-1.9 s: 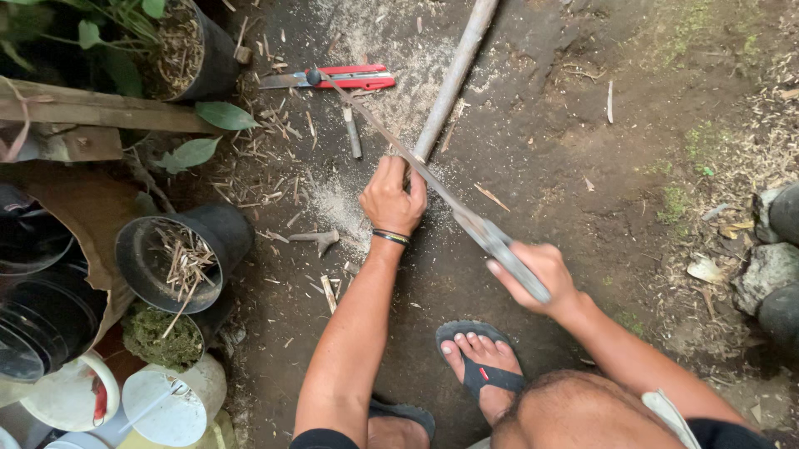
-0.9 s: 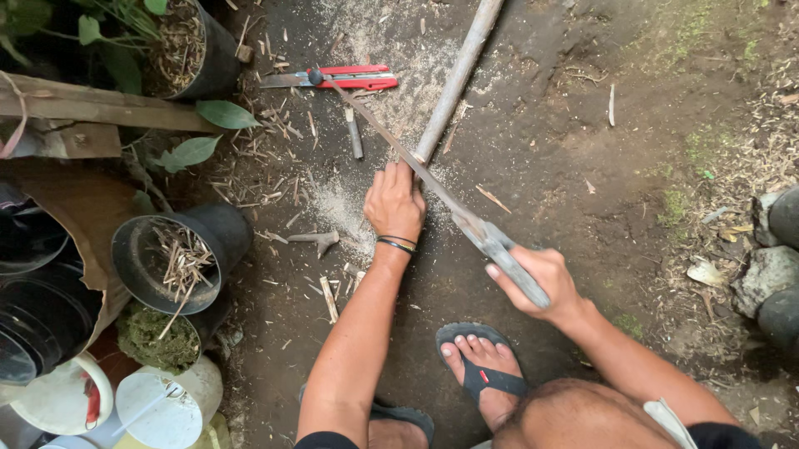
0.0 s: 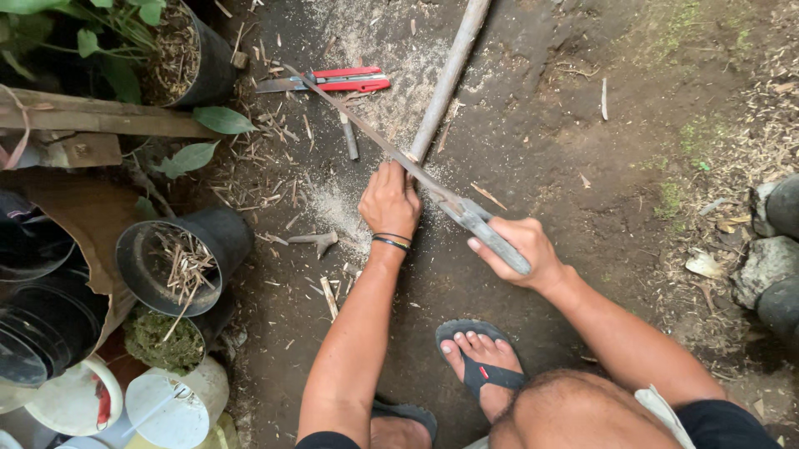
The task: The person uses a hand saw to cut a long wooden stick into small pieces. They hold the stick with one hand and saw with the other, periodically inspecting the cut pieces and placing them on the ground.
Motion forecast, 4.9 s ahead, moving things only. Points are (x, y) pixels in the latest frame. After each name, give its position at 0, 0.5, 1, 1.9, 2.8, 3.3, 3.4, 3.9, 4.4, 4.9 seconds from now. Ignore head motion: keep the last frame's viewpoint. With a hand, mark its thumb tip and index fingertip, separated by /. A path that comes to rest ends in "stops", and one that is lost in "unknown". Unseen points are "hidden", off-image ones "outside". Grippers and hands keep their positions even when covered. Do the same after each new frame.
hand saw with grey handle: (431, 186) (474, 228) (450, 204) (431, 185) (473, 227) (419, 177) (436, 192) (427, 183) (474, 223) (469, 222)
left hand: (406, 176)/(402, 169) (407, 169)/(399, 163) (407, 176)/(400, 162) (407, 176)/(403, 167) (405, 175)/(398, 159) (404, 178)/(400, 165) (405, 174)/(397, 165) (405, 176)/(400, 163) (412, 176)/(396, 158) (400, 175)/(394, 154)
right hand: (476, 243)/(491, 244) (518, 289)/(527, 288) (485, 259)/(498, 260) (479, 245)/(494, 247) (517, 291)/(528, 292) (466, 238)/(480, 238) (481, 251)/(498, 254) (472, 238)/(488, 240) (518, 281)/(529, 284) (514, 283)/(525, 284)

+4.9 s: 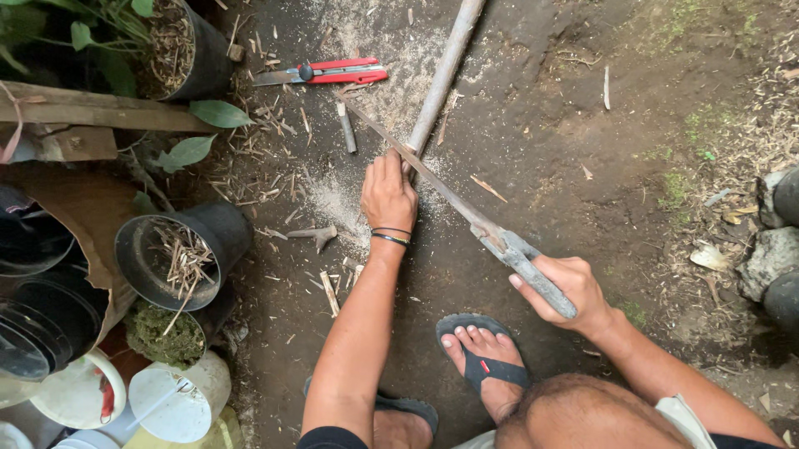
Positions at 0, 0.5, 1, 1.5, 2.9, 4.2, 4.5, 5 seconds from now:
hand saw with grey handle: (472, 216) (471, 214) (428, 176) (480, 217) (431, 182) (478, 222) (480, 225) (465, 215)
left hand: (401, 167)/(395, 147) (398, 173)/(395, 151) (399, 173)/(397, 161) (400, 171)/(398, 157) (404, 172)/(399, 164) (403, 167)/(395, 162) (403, 167)/(396, 153) (403, 167)/(394, 151)
right hand: (517, 278)/(528, 280) (518, 277)/(533, 278) (475, 231)/(491, 234) (525, 272)/(535, 274) (475, 239)/(491, 242) (522, 282)/(534, 284) (526, 290)/(536, 289) (503, 273)/(518, 278)

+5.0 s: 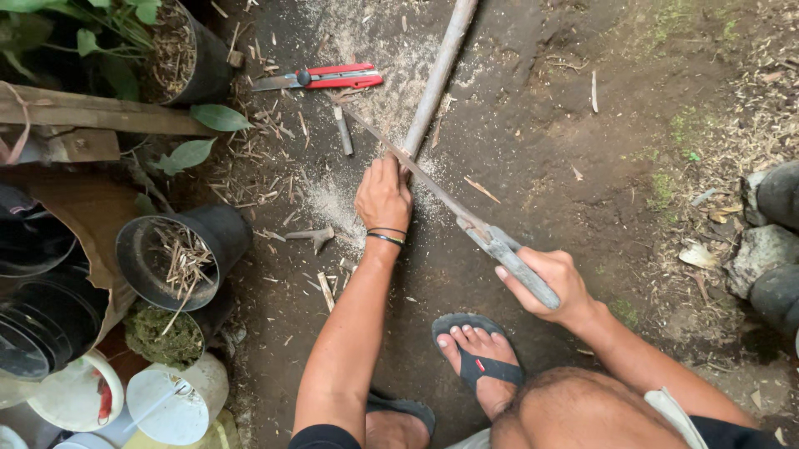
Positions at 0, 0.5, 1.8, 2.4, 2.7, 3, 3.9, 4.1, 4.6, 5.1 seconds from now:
hand saw with grey handle: (462, 213) (423, 175) (470, 224) (417, 173) (423, 182) (476, 232) (550, 234) (551, 233) (493, 239) (501, 246)
short wooden stick piece: (402, 166) hidden (398, 164) (400, 166) (402, 167) (403, 168) (398, 156) (390, 151) (400, 154) (402, 152)
left hand: (401, 168)/(392, 152) (400, 170)/(395, 161) (397, 166)/(391, 154) (399, 171)/(395, 162) (400, 171)/(395, 167) (400, 169)/(397, 162) (396, 159)/(390, 157) (385, 155)/(387, 156) (396, 161)/(393, 151) (398, 157)/(396, 151)
right hand: (501, 270)/(516, 274) (469, 237)/(485, 240) (516, 285)/(525, 285) (461, 230)/(476, 233) (471, 240)/(487, 243) (520, 291)/(533, 295) (572, 309)/(584, 306) (567, 304)/(580, 301) (530, 301)/(537, 298) (536, 305)/(546, 302)

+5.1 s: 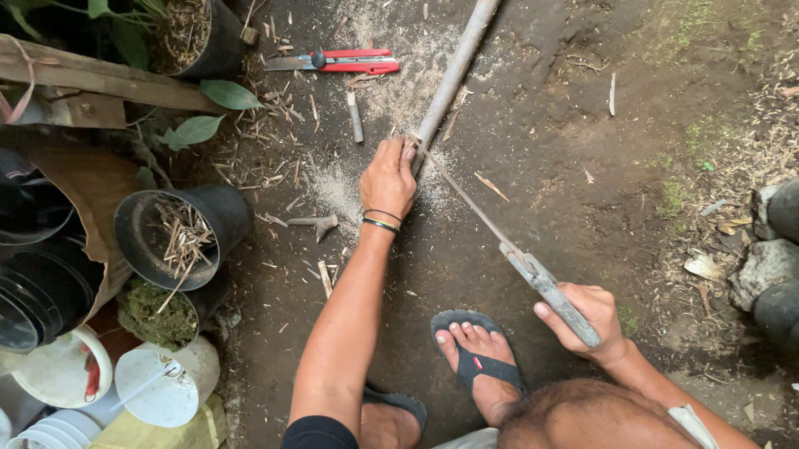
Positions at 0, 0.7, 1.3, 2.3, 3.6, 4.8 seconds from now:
hand saw with grey handle: (506, 243) (467, 189) (573, 176) (481, 235) (484, 237) (451, 194)
short wooden stick piece: (411, 145) (415, 142) (399, 145) (402, 152) (407, 158) (408, 161)
left hand: (407, 150)/(404, 143) (411, 151)/(410, 149) (408, 151)/(396, 145) (410, 160)/(402, 159) (411, 157)/(406, 154) (413, 158)/(409, 159)
right hand: (538, 304)/(548, 302) (483, 227)/(495, 229) (563, 253)/(569, 265) (505, 293)/(516, 292) (520, 301)/(534, 300) (483, 252)/(496, 251)

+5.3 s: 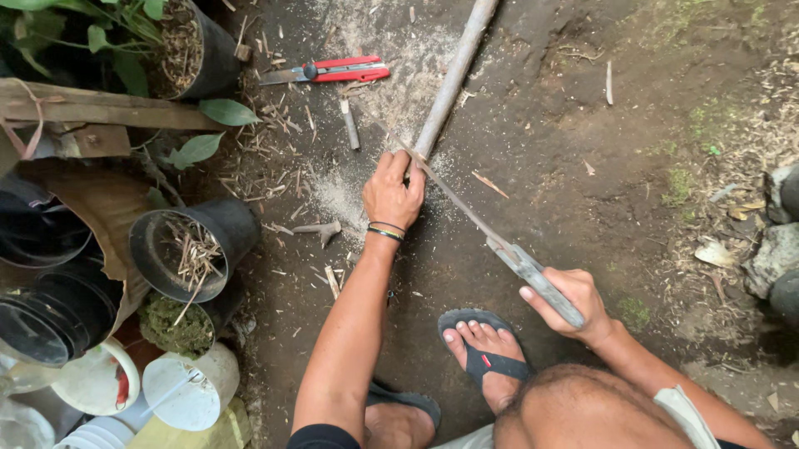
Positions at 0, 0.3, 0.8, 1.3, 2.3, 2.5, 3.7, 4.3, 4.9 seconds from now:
hand saw with grey handle: (489, 233) (432, 180) (482, 231) (478, 226) (454, 200) (428, 176) (488, 242) (440, 190) (431, 179)
right hand: (523, 290)/(535, 291) (472, 238)/(490, 240) (520, 291)/(533, 294) (516, 282)/(530, 286) (487, 250)/(502, 254) (469, 235)/(486, 240) (524, 301)/(537, 306) (478, 249)/(491, 253) (474, 240)/(488, 243)

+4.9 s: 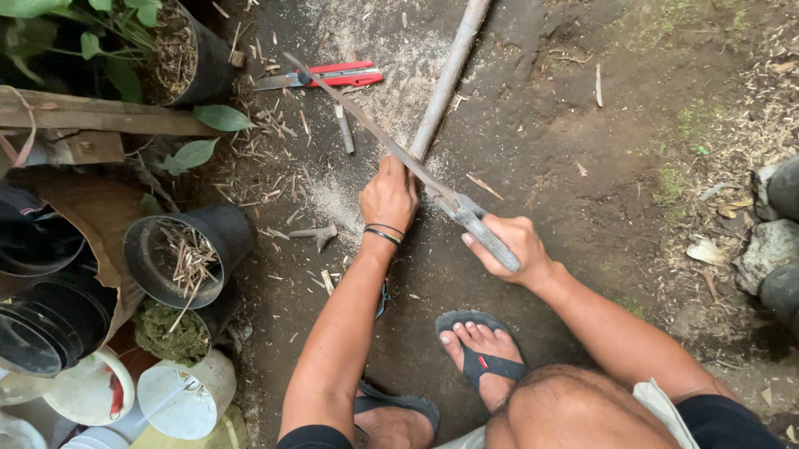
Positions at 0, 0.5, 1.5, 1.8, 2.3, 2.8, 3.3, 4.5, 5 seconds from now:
hand saw with grey handle: (427, 178) (485, 234) (474, 224) (444, 193) (494, 239) (449, 198) (492, 243) (440, 186) (439, 183)
right hand: (471, 238)/(485, 240) (528, 298)/(537, 300) (514, 281)/(529, 286) (481, 249)/(497, 252) (534, 298)/(542, 298) (483, 249)/(495, 252) (531, 301)/(545, 307) (483, 246)/(498, 248) (478, 239)/(495, 241)

